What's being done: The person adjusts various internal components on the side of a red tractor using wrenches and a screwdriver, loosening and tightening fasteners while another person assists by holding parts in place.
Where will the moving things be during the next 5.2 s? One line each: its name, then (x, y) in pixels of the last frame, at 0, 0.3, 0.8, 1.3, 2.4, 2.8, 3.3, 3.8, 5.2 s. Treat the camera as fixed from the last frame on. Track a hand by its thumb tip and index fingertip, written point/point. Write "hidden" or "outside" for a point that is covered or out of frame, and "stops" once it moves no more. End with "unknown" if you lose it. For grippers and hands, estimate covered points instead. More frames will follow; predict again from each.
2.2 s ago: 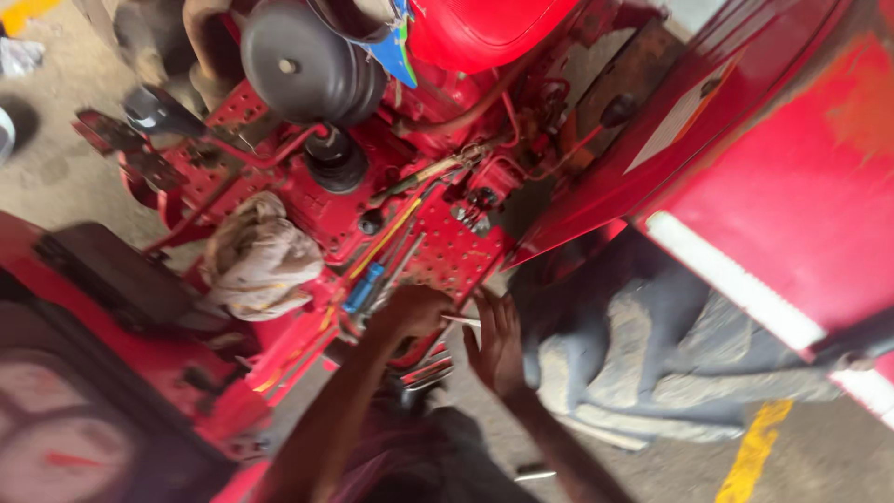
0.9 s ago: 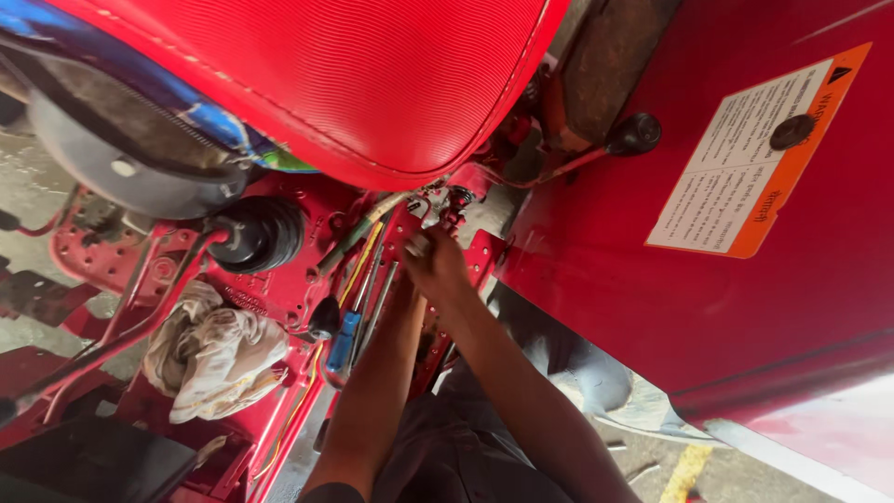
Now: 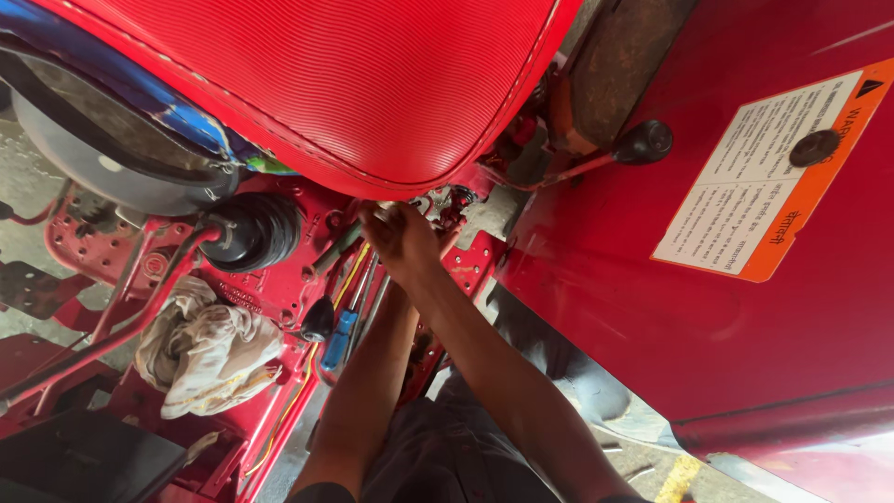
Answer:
ring wrench with yellow band: (388, 219) (473, 240) (387, 224) (449, 238) (468, 253) (426, 237) (494, 254) (415, 234) (487, 237)
left hand: (420, 224)/(426, 223) (445, 229)/(449, 226) (413, 222)/(426, 214) (441, 225)/(447, 223) (452, 224)/(456, 230) (435, 224)/(451, 227) (459, 221)/(460, 231) (436, 224)/(451, 240) (449, 225)/(455, 228)
right hand: (402, 205)/(391, 210) (503, 237)/(496, 239) (386, 207)/(382, 221) (455, 223)/(460, 239) (476, 252)/(473, 265) (421, 232)/(424, 247) (517, 268)/(510, 277) (411, 220)/(412, 240) (522, 241)/(508, 246)

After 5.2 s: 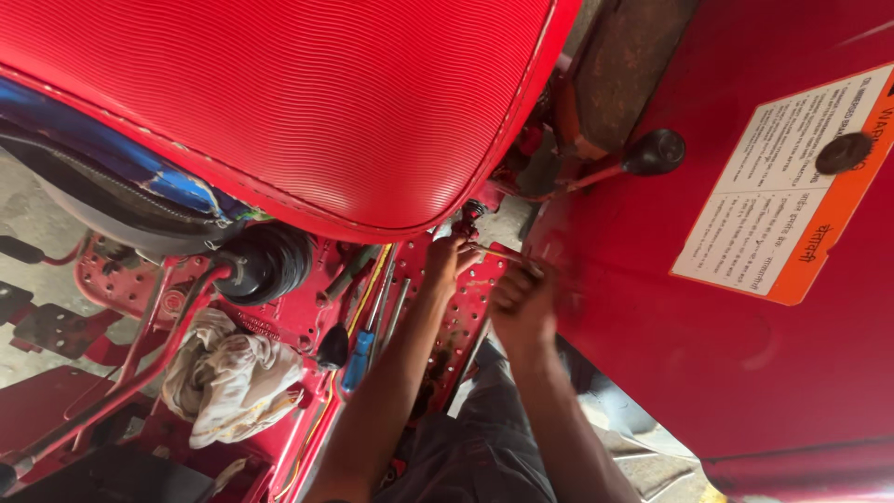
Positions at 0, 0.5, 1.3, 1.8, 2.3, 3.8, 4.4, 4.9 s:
ring wrench with yellow band: (501, 256) (423, 238) (448, 242) (506, 256) (398, 240) (431, 235) (491, 257) (508, 254)
left hand: (461, 237)/(467, 240) (447, 236)/(457, 241) (462, 237)/(469, 250) (468, 232)/(472, 236) (433, 234)/(445, 237) (448, 229)/(458, 230) (471, 226)/(478, 238) (463, 238)/(467, 239)
right hand: (539, 258)/(524, 264) (430, 220)/(422, 247) (454, 229)/(456, 248) (557, 257)/(546, 271) (404, 194)/(398, 213) (419, 240)/(416, 223) (505, 264)/(499, 249) (549, 265)/(543, 260)

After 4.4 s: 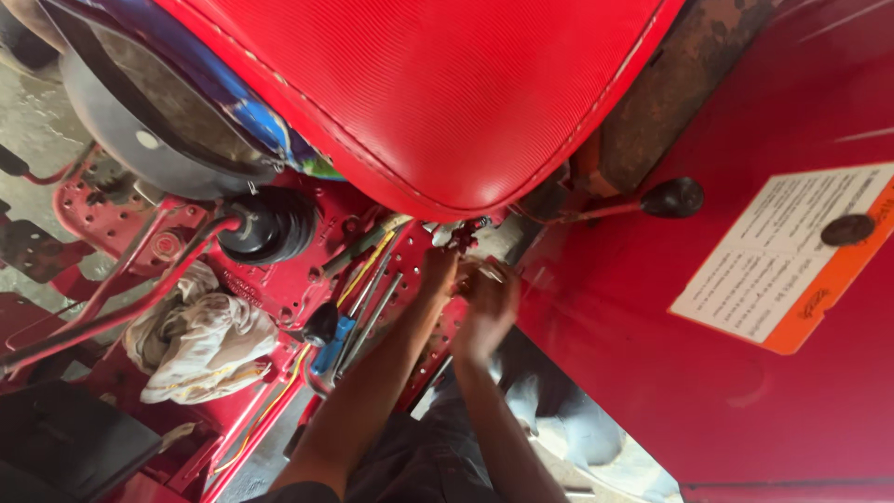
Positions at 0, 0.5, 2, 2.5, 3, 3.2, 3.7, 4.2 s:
ring wrench with yellow band: (479, 267) (494, 269) (490, 259) (486, 269) (427, 239) (500, 266) (436, 229) (500, 279)
left hand: (459, 242)/(463, 254) (450, 251)/(453, 253) (446, 243)/(451, 240) (461, 246)/(463, 259) (446, 249)/(455, 252) (449, 249)/(456, 251) (450, 250)/(457, 251) (464, 254)/(465, 265)
right hand: (490, 276)/(487, 262) (530, 286)/(525, 281) (503, 273)/(505, 259) (498, 280)/(497, 269) (416, 234)/(414, 221) (504, 278)/(502, 265) (428, 231)/(432, 212) (530, 298)/(527, 290)

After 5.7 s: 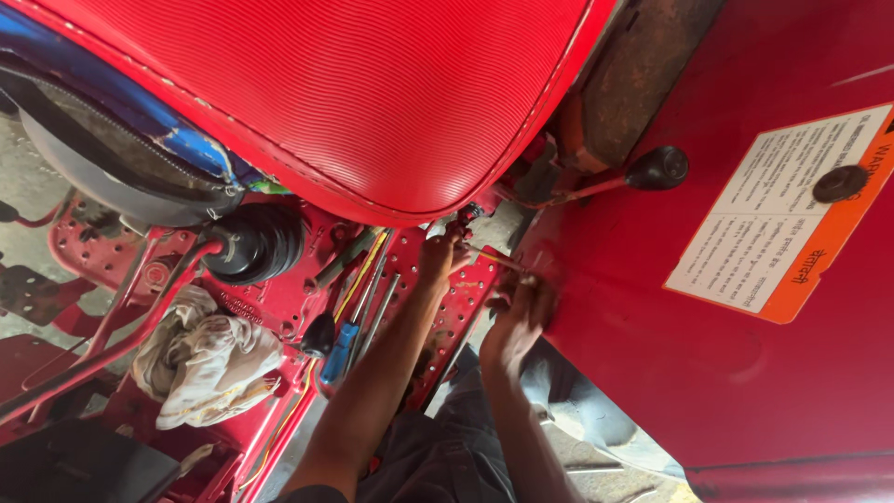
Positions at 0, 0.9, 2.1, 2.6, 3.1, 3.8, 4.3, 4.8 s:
ring wrench with yellow band: (497, 258) (488, 260) (512, 278) (443, 327) (427, 345) stops
left hand: (458, 233)/(461, 240) (458, 233)/(462, 240) (462, 232)/(462, 251) (432, 256)/(439, 242) (435, 242)/(448, 230) (462, 252)/(453, 256) (464, 252)/(454, 256) (447, 286)/(442, 280)
right hand: (528, 279)/(525, 270) (511, 276)/(501, 267) (493, 251)/(490, 249) (452, 287)/(440, 305) (454, 282)/(464, 288) (465, 255)/(478, 252) stops

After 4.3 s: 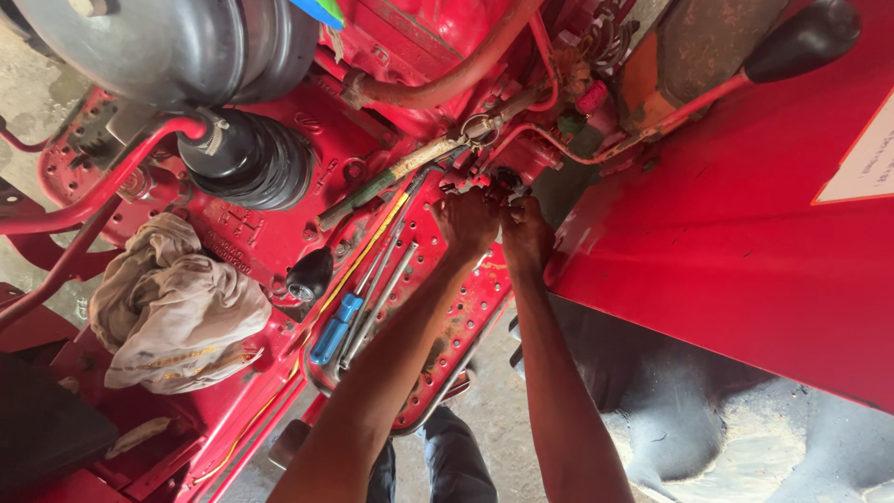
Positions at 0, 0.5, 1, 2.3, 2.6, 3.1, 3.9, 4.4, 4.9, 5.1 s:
ring wrench with yellow band: (481, 260) (481, 260) (463, 271) (497, 236) (418, 195) (424, 197) (506, 227) (503, 225) (471, 222) (458, 225)
left hand: (496, 202)/(484, 210) (477, 234)/(470, 229) (488, 260)/(487, 239) (472, 221)/(469, 202) (465, 227)/(466, 212) (465, 226)/(462, 219) (470, 222)/(468, 204) (467, 220)/(463, 205) (463, 216)/(464, 195) (467, 218)/(466, 203)
right hand: (502, 208)/(514, 206) (497, 216)/(513, 206) (452, 295)/(449, 293) (512, 233)/(513, 220) (460, 216)/(453, 200) (471, 226)/(465, 207) (499, 225)/(500, 215) (503, 227)/(501, 213) (499, 227)/(493, 215) (487, 226)/(485, 212)

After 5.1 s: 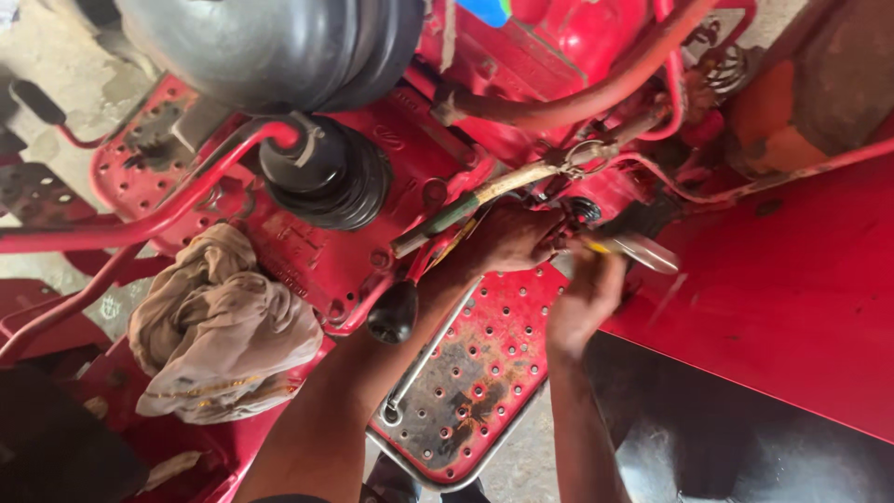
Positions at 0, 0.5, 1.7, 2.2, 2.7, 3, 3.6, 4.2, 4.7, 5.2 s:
ring wrench with yellow band: (609, 247) (624, 269) (628, 270) (640, 268) (647, 272) (525, 204) (554, 215) (586, 236) (553, 211) (538, 206)
left hand: (550, 241)/(551, 225) (552, 244)/(556, 225) (556, 247)/(557, 226) (552, 248)/(555, 227) (554, 245)/(552, 227) (540, 244)/(540, 236) (541, 248)/(534, 237) (545, 249)/(542, 228) (530, 253)/(526, 245) (539, 248)/(534, 241)
right hand: (587, 252)/(588, 237) (591, 265)/(601, 251) (597, 267)/(607, 252) (608, 262)/(615, 255) (616, 268)/(620, 259) (549, 235)/(539, 220) (559, 249)/(573, 223) (591, 258)/(586, 239) (569, 245)/(568, 216) (554, 243)/(548, 223)

